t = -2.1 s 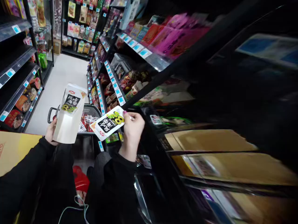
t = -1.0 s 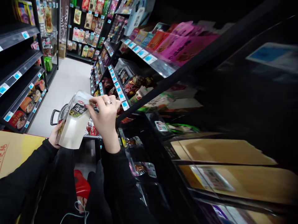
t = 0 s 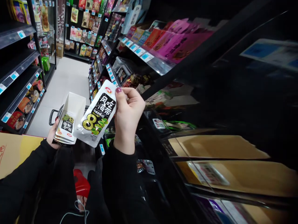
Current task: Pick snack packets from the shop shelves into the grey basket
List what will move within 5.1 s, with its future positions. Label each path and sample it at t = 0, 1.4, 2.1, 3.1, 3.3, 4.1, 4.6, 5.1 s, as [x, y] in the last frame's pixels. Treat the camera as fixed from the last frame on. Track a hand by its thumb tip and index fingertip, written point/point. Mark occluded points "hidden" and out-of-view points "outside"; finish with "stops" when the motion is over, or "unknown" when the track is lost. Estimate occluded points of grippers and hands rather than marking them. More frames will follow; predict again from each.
white seaweed snack packet: [98, 114] [87, 125] hidden hidden hidden hidden hidden hidden
white seaweed snack packet: [67, 125] [66, 124] [68, 125] [141, 127] [138, 128] [97, 130] [83, 130] hidden
right hand: [120, 87]/[114, 92] [97, 124]/[97, 125] [70, 134]/[69, 131] [123, 93]/[120, 102] [129, 105]/[131, 113] unknown

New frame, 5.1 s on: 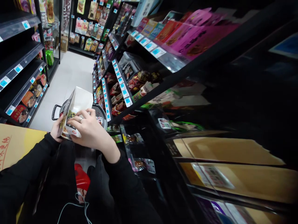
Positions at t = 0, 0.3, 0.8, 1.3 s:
white cardboard snack box: [77, 108] [77, 118] [76, 114] [76, 114]
white seaweed snack packet: [71, 122] [86, 104] [152, 124] [131, 131]
right hand: [71, 132]/[69, 124] [96, 101]/[90, 100] [128, 93]/[125, 102] [130, 103]/[125, 111]

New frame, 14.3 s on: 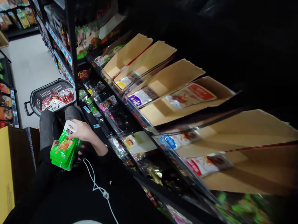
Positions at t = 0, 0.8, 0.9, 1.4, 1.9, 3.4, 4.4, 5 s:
stack of green snack packets: [65, 151] [57, 114] [55, 107] [55, 109] [55, 108] [46, 105] [53, 106] [49, 106]
green and white snack packet: [66, 142] [56, 108] [53, 103] [52, 100] [55, 96] [63, 96] [70, 84] [67, 92]
green and white snack packet: hidden hidden hidden hidden [54, 104] [44, 101] [51, 104] [47, 103]
left hand: [61, 140]/[75, 140] [54, 109]/[59, 106] [51, 104]/[56, 101] [51, 105]/[53, 103] [52, 105]/[54, 103] [43, 103]/[45, 101] [49, 103]/[50, 101] [45, 102]/[46, 101]
right hand: [67, 138]/[69, 125] [57, 103]/[58, 102] [54, 96]/[56, 96] [52, 95]/[54, 96] [58, 92]/[59, 93] [69, 92]/[69, 92] [64, 87]/[66, 91] [71, 90]/[71, 92]

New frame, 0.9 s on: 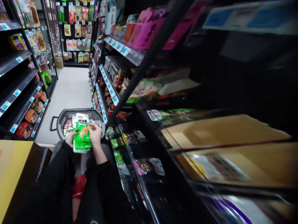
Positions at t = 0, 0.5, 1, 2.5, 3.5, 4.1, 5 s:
stack of green snack packets: [81, 136] [79, 135] [80, 135] [73, 128] [78, 131] [75, 129] [80, 131]
green and white snack packet: [82, 131] [81, 125] [86, 123] [91, 124] [108, 119] [98, 123] hidden
green and white snack packet: hidden hidden [80, 129] [73, 122] [78, 128] [74, 126] [81, 127]
left hand: [80, 131]/[85, 129] [77, 130]/[80, 127] [79, 130]/[81, 128] [71, 124]/[73, 122] [76, 126]/[78, 124] [73, 124]/[74, 123] [79, 125]/[81, 124]
right hand: [87, 125]/[88, 124] [84, 122]/[84, 122] [91, 121]/[91, 122] [100, 124]/[99, 123] [100, 119]/[100, 124] [103, 123]/[103, 125] [84, 124]/[85, 127]

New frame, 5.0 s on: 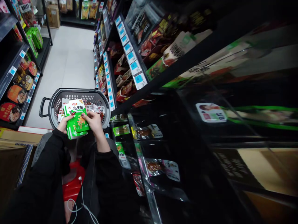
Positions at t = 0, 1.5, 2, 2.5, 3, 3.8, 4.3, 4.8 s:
green and white snack packet: [78, 116] [91, 114] hidden hidden hidden hidden hidden hidden
green and white snack packet: hidden [70, 117] [73, 118] [83, 110] [82, 112] [117, 110] [96, 117] hidden
left hand: [76, 115]/[78, 113] [69, 114]/[71, 111] [73, 115]/[75, 111] [78, 119]/[80, 112] [77, 121]/[79, 114] [71, 120]/[74, 112] [69, 118]/[72, 111] [75, 121]/[77, 114]
right hand: [82, 114]/[83, 116] [99, 113]/[98, 114] [76, 118]/[80, 118] [90, 110]/[88, 112] [89, 110]/[87, 110] [107, 109]/[105, 113] [105, 115]/[102, 117] [84, 111]/[84, 111]

